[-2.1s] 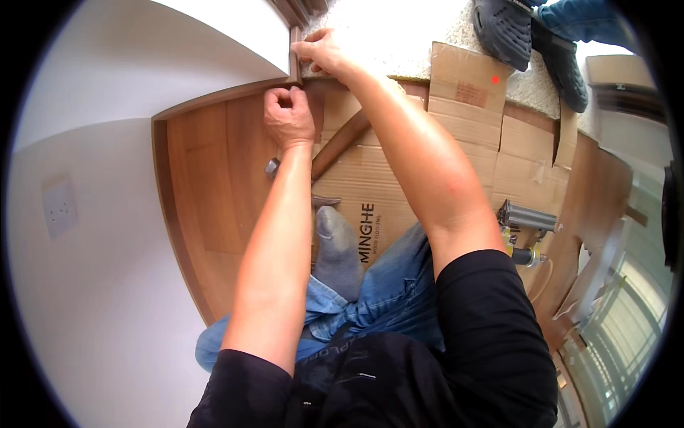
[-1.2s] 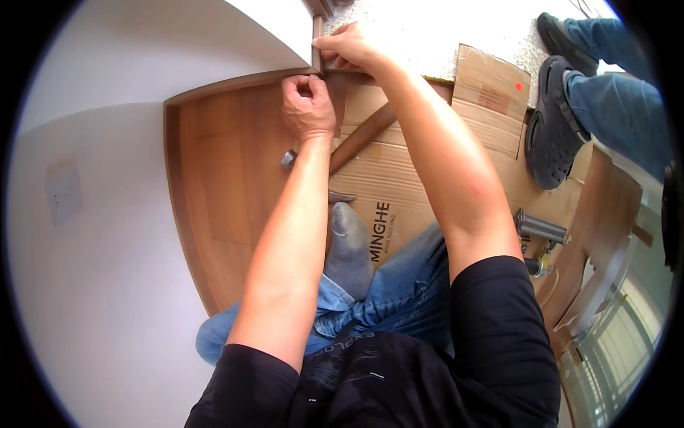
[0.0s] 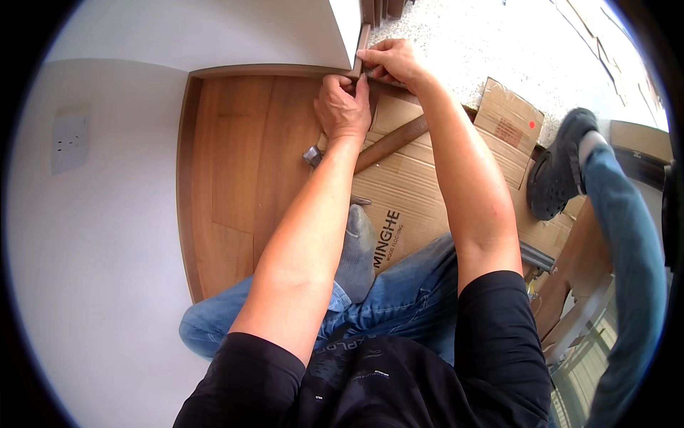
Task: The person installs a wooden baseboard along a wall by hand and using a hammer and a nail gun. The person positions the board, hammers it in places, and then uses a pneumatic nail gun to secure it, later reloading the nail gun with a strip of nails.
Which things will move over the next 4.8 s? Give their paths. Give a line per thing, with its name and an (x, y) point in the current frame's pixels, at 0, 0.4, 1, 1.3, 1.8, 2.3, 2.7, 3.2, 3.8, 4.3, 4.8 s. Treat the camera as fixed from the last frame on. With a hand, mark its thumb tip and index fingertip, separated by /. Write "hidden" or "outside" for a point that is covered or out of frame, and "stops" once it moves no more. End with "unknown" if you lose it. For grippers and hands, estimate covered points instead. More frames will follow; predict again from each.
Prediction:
yellow-green pneumatic nail gun: (534, 264) (534, 264) (534, 264) (534, 264) (534, 264) (534, 264) (534, 264) (534, 264) (549, 321) (592, 194) (427, 112)
claw hammer with wooden handle: (371, 155) (371, 155) (371, 155) (371, 155) (371, 155) (371, 155) (371, 155) (367, 152) (404, 165) (410, 189) (410, 189)
left hand: (365, 78)/(346, 83) (364, 78)/(346, 85) (365, 78)/(344, 86) (364, 78)/(343, 86) (362, 78)/(340, 86) (362, 76)/(339, 85) (355, 77)/(330, 86) (345, 168)/(341, 143) (376, 176)/(375, 156) (391, 36)/(387, 31) (367, 53)/(361, 45)
right hand: (358, 54)/(367, 59) (356, 54)/(366, 58) (360, 47)/(365, 56) (360, 51)/(364, 54) (357, 51)/(361, 56) (356, 48)/(359, 53) (501, 170)/(501, 158) (499, 287)/(515, 263) (526, 323)/(546, 305) (597, 201)/(578, 183) (430, 117)/(423, 105)

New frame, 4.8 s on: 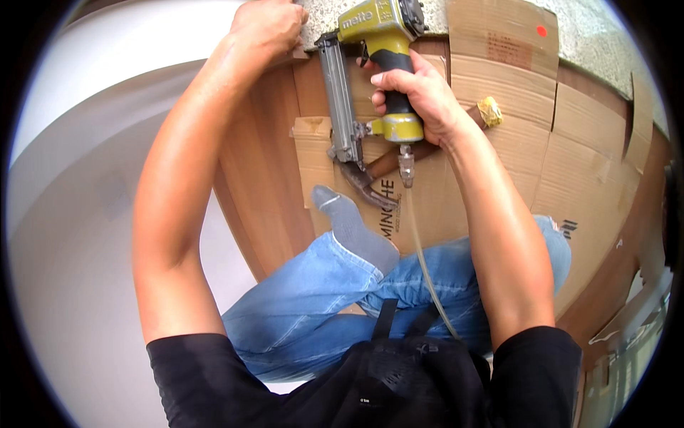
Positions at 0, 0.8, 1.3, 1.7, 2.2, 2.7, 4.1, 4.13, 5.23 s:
yellow-green pneumatic nail gun: (376, 73) (362, 81) (362, 82) (365, 82) (368, 86) (367, 87) (371, 89) (372, 89) (404, 72)
left hand: (294, 39)/(286, 34) (293, 43)/(287, 35) (297, 47)/(288, 38) (286, 59)/(298, 30) (284, 53)/(302, 29) (285, 54)/(298, 31) (282, 45)/(303, 31) (282, 45)/(304, 31) (286, 62)/(295, 39)
right hand: (377, 80)/(371, 65) (364, 86)/(356, 73) (363, 87)/(355, 75) (362, 88)/(357, 75) (362, 87)/(363, 75) (362, 86)/(355, 75) (366, 90)/(358, 80) (366, 90)/(358, 80) (395, 65)/(397, 55)

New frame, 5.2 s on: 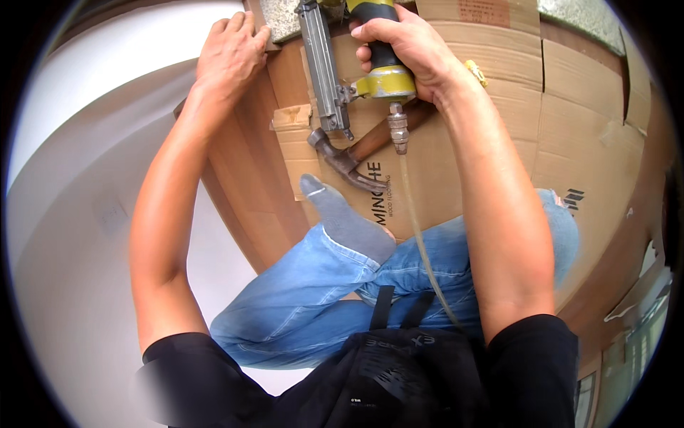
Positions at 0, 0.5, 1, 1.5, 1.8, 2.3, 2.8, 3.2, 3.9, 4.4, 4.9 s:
yellow-green pneumatic nail gun: (360, 37) (358, 41) (368, 29) (370, 29) (367, 29) (365, 29) (365, 32) (359, 37) (283, 10) (293, 2) (293, 5)
left hand: (256, 53)/(262, 30) (297, 88)/(296, 91) (299, 35)/(304, 54) (300, 52)/(291, 59) (298, 42)/(288, 56) (290, 39)/(278, 58) (294, 37)/(275, 58) (292, 38)/(275, 59) stops
right hand: (352, 34)/(355, 25) (363, 42)/(370, 30) (386, 34)/(392, 30) (393, 30)/(398, 29) (388, 31)/(394, 28) (382, 31)/(389, 28) (432, 27)/outside (396, 8)/(345, 18) (331, 34)/(287, 20) (337, 26)/(295, 15) (335, 30)/(299, 18)

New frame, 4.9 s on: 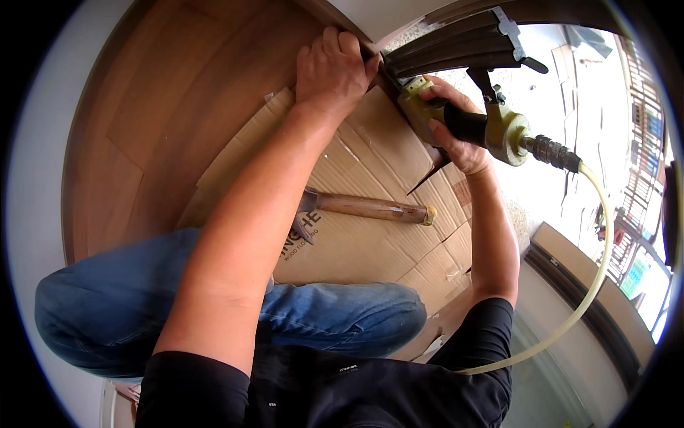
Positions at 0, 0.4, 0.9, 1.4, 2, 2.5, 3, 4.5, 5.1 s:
yellow-green pneumatic nail gun: (462, 104) (464, 103) (464, 104) (456, 103) (499, 294) (487, 289) (480, 284) (482, 276) (480, 270)
left hand: (374, 59)/(348, 47) (373, 59)/(347, 47) (373, 57)/(347, 46) (369, 54)/(346, 38) (367, 52)/(335, 38) (321, 57)/(308, 42) (373, 34)/(314, 19) (360, 112)/(361, 95) (351, 135)/(357, 114)
right hand: (431, 128)/(430, 89) (432, 129)/(430, 90) (431, 126)/(431, 86) (428, 121)/(428, 79) (450, 275)/(505, 251) (458, 276)/(491, 251) (447, 277)/(481, 249) (444, 272)/(481, 242) (436, 262)/(481, 235)

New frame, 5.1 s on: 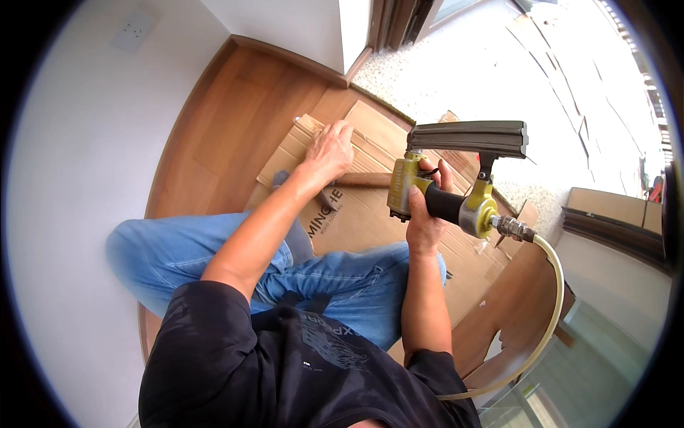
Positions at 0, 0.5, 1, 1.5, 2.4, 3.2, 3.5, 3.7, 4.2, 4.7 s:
yellow-green pneumatic nail gun: (449, 187) (456, 115) (413, 59) (408, 56) (406, 59) (496, 190) (478, 240) (462, 236) (447, 224) (447, 224)
left hand: (347, 139)/(350, 128) (370, 85)/(368, 78) (367, 89)/(367, 79) (367, 93)/(363, 92) (365, 85)/(367, 83) (362, 86)/(364, 88) (284, 118)/(286, 117) (266, 135)/(268, 132) (263, 142)/(265, 139) (262, 144)/(265, 141)
right hand: (412, 192)/(440, 163) (432, 140)/(439, 105) (412, 88)/(405, 68) (411, 84)/(402, 68) (410, 82)/(401, 68) (477, 206)/(489, 181) (473, 258)/(484, 243) (463, 258)/(474, 238) (456, 212)/(455, 192) (388, 62)/(371, 56)

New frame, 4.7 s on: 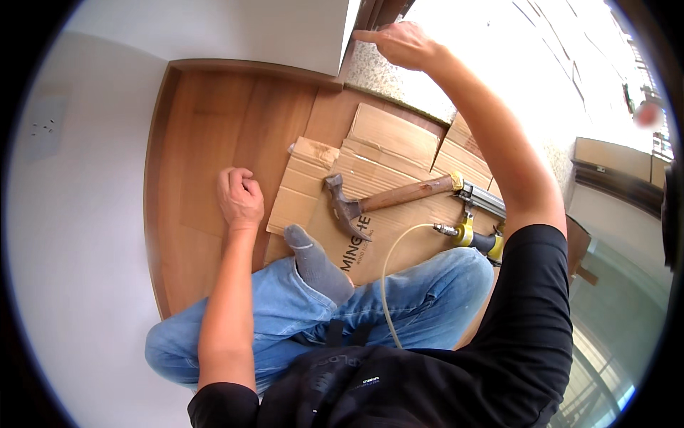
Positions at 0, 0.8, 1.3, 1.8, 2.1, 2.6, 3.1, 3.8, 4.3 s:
left hand: (246, 179)/(248, 174) (245, 179)/(248, 175) (243, 177)/(247, 173) (240, 177)/(243, 174) (242, 177)/(245, 174) (246, 177)/(249, 173) (250, 174)/(252, 171) (268, 151)/(264, 138) (311, 115)/(310, 92)
right hand: (381, 37)/(355, 33) (351, 59)/(353, 54) (347, 101)/(355, 95) (334, 90)/(340, 93) (333, 88)/(342, 87) (337, 93)/(352, 73) (334, 106)/(351, 75) (491, 254)/(500, 237) (473, 239)/(477, 219)

